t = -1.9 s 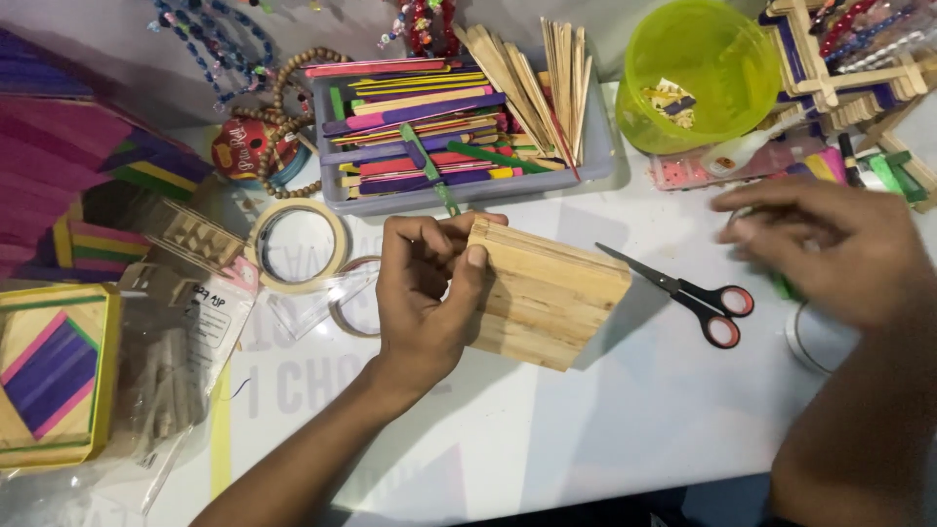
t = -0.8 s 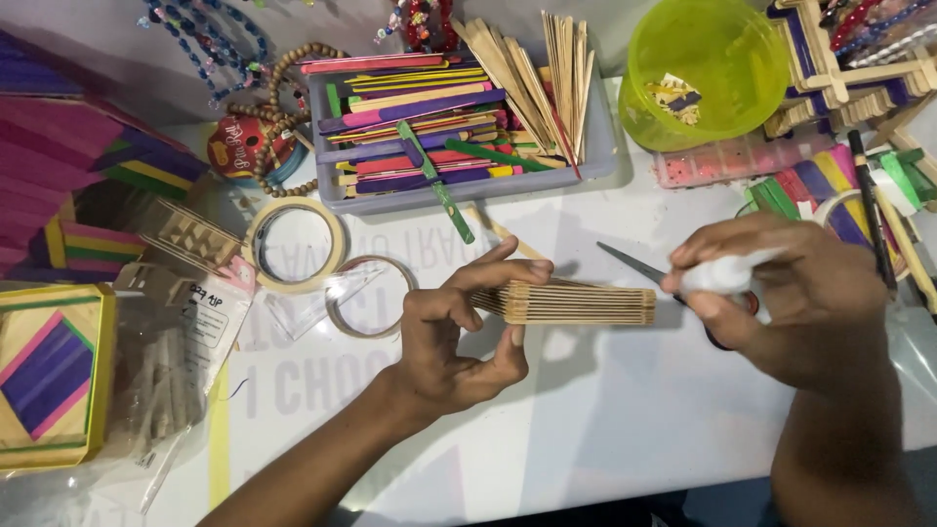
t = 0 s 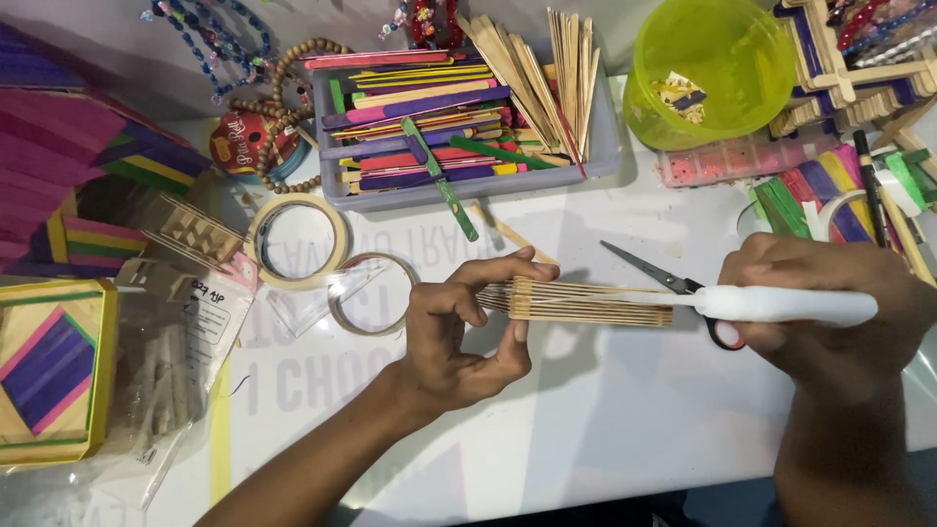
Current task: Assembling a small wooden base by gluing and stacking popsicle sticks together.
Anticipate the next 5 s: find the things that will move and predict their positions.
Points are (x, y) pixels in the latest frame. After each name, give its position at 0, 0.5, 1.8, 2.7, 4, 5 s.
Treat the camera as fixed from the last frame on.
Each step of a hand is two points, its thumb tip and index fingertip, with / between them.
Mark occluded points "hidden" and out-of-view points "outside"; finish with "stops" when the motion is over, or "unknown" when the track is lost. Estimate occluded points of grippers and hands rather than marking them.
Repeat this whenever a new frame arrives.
white glue bottle with thin nozzle: (783, 305) (766, 329) (770, 341) (772, 342) (779, 344) (782, 353)
left hand: (515, 322)/(471, 320) (513, 315)/(463, 317) (516, 315)/(470, 317) (518, 315)/(468, 317) (515, 317)/(465, 319) (514, 334)/(465, 339)
right hand: (731, 331)/(734, 316) (734, 349)/(737, 298) (733, 359)/(734, 302) (736, 360)/(736, 305) (747, 359)/(742, 305) (745, 372)/(729, 320)

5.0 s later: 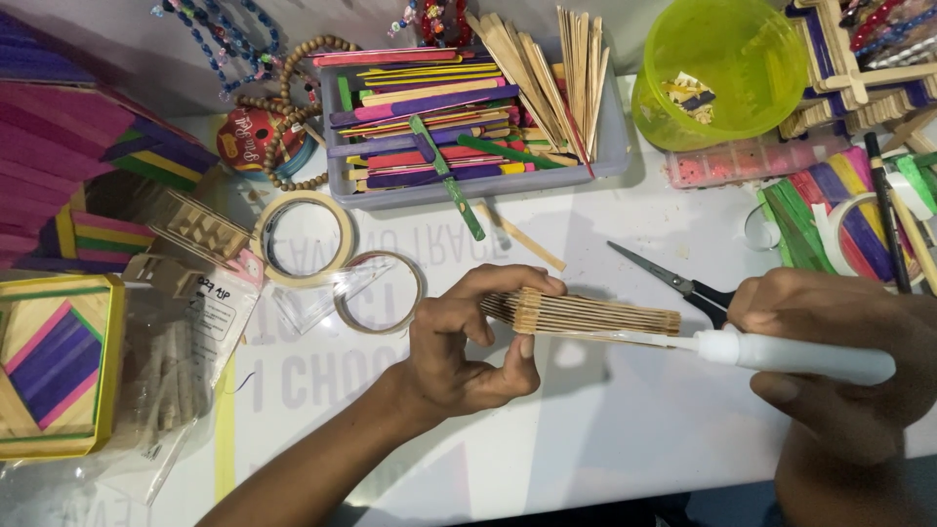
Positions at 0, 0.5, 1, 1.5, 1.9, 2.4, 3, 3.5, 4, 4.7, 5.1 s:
wooden popsicle stick base: (586, 316) (585, 316) (583, 309) (571, 299) (564, 299) (565, 300) (568, 301) (565, 292) (547, 303) (540, 336) (540, 334)
white glue bottle with thin nozzle: (794, 356) (794, 356) (819, 346) (745, 216) (712, 239) (716, 236) (719, 233) (721, 232) (685, 257) (876, 262) (839, 307)
left hand: (522, 333)/(473, 338) (525, 333)/(477, 335) (524, 323)/(471, 321) (497, 269)/(461, 265) (495, 254)/(476, 240) (491, 253)/(490, 237) (490, 253)/(497, 247) (500, 258)/(498, 204) (550, 330)/(539, 275) (536, 341)/(501, 371) (522, 341)/(504, 363)
right hand: (755, 374)/(739, 322) (762, 373)/(754, 319) (781, 362)/(781, 306) (722, 252)/(687, 245) (650, 276)/(663, 266) (653, 276)/(666, 262) (654, 274)/(669, 255) (656, 274)/(672, 255) (629, 322)/(645, 282) (854, 253)/(861, 255) (853, 304)/(823, 309)

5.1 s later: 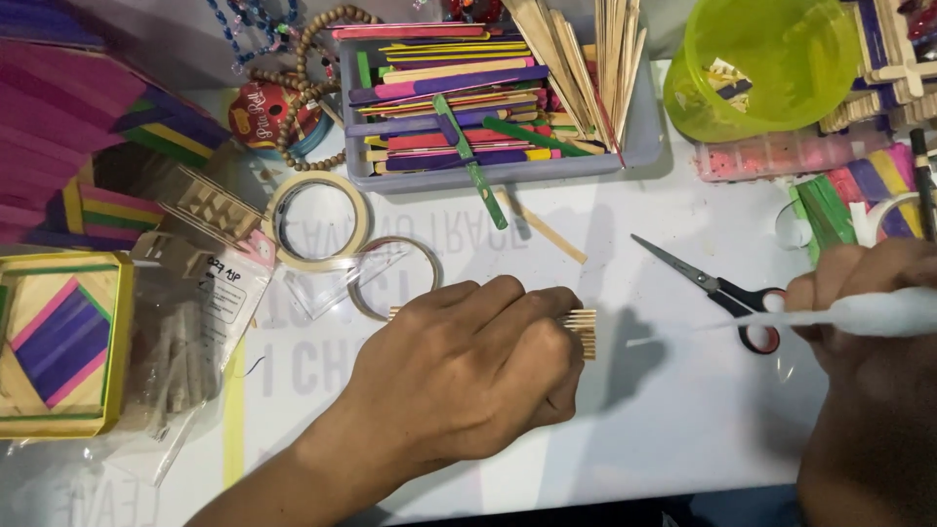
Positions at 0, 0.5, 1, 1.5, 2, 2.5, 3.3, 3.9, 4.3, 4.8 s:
wooden popsicle stick base: (574, 329) (571, 288) (554, 271) (557, 267) (569, 274) stops
white glue bottle with thin nozzle: (887, 312) (866, 249) (825, 146) (844, 170) (833, 185) (831, 200) (831, 210) (827, 210) (829, 211) (839, 207)
left hand: (554, 337)/(536, 359) (548, 307)/(524, 291) (560, 292)/(533, 253) (561, 295)/(597, 191) (559, 292)/(618, 184) (556, 291)/(618, 187) (559, 293)/(626, 198) (558, 292)/(628, 196) (560, 290)/(624, 198) (554, 297)/(619, 195)
right hand: (904, 309)/(868, 313) (894, 275)/(886, 245) (862, 142)/(800, 143) (844, 171)/(805, 214) (855, 189)/(791, 189) (849, 206)/(785, 191) (854, 211)/(793, 202) (846, 217)/(784, 199) (852, 218)/(785, 201) (871, 211)/(798, 195)

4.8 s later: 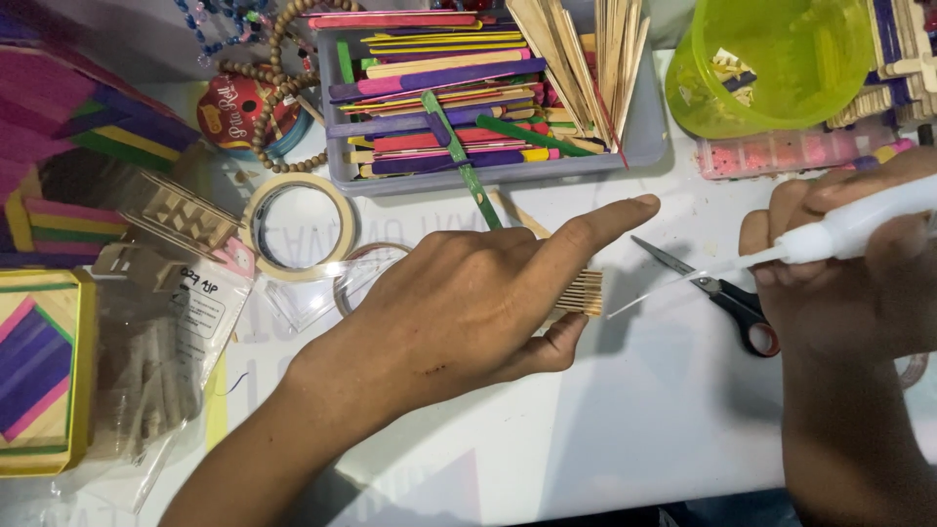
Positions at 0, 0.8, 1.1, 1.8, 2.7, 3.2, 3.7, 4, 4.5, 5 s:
wooden popsicle stick base: (572, 293) (569, 241) (557, 229) (560, 243) (560, 244) (560, 245) (559, 248) (556, 237) (563, 279) (571, 302)
white glue bottle with thin nozzle: (864, 221) (775, 204) (700, 231) (710, 229) (713, 225) (715, 226) (718, 230) (715, 225) (691, 251) (674, 283)
left hand: (557, 316)/(629, 209) (531, 201)/(510, 82) (497, 157)/(469, 53) (509, 152)/(491, 70) (509, 156)/(490, 73) (505, 155)/(486, 73) (505, 154)/(482, 77) (495, 164)/(493, 82) (573, 287)/(577, 205) (589, 318)/(568, 276)
right hand: (900, 227)/(818, 206) (752, 243)/(744, 191) (657, 278)/(665, 210) (666, 255)/(680, 222) (665, 256)/(682, 238) (661, 255)/(684, 236) (660, 248)/(682, 238) (662, 246)/(680, 236) (634, 275)/(654, 255) (614, 305)/(642, 285)

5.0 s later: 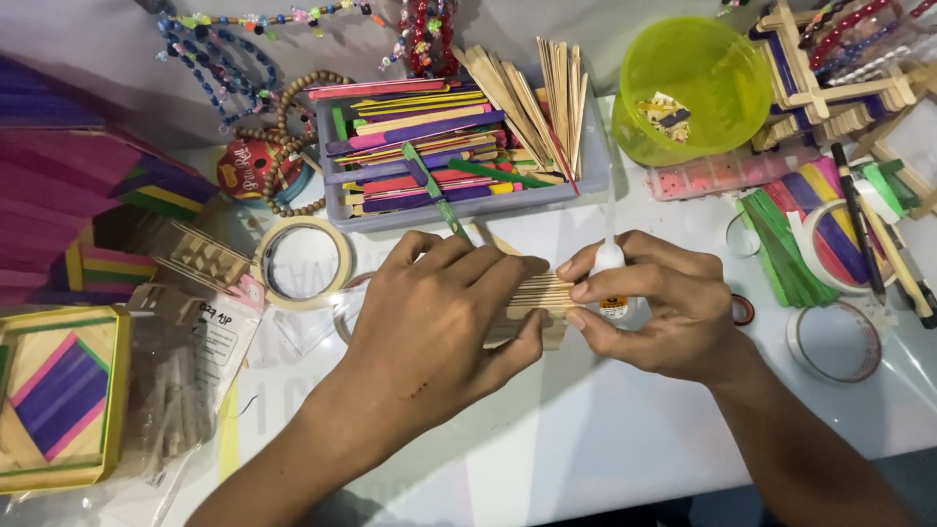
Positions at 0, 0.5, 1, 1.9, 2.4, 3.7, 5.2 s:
wooden popsicle stick base: (527, 305) (520, 334) (516, 325) (512, 334) (499, 299) stops
white glue bottle with thin nozzle: (611, 284) (603, 267) (631, 246) (756, 203) (804, 183) (797, 251) (796, 256)
left hand: (540, 316)/(522, 282) (533, 311)/(538, 272) (519, 308)/(522, 281) (503, 298)/(506, 278) (506, 306)/(505, 267) (511, 309)/(489, 284) (513, 309)/(490, 283)
right hand: (566, 307)/(583, 287) (575, 299)/(583, 286) (611, 280)/(600, 263) (751, 212)/(750, 177) (833, 182)/(772, 169) (799, 257)/(757, 231) (796, 265)/(748, 238)

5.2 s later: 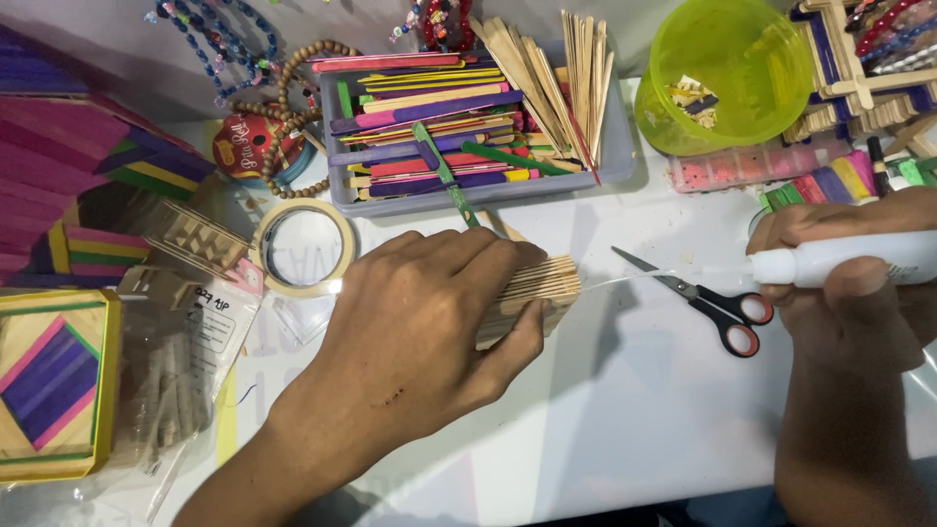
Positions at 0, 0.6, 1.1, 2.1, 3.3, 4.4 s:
wooden popsicle stick base: (527, 294) (527, 294) (527, 294) (519, 287) (527, 277) (611, 239)
white glue bottle with thin nozzle: (849, 261) (848, 261) (849, 260) (891, 200) (771, 149) (784, 159)
left hand: (537, 309)/(511, 278) (535, 309)/(511, 278) (536, 308)/(513, 276) (527, 297)/(508, 258) (518, 262)/(512, 191) (544, 283)/(548, 183)
right hand: (850, 270)/(793, 238) (854, 271)/(791, 240) (848, 270)/(787, 252) (890, 198)/(861, 174) (751, 166)/(793, 155) (656, 259)/(666, 227)

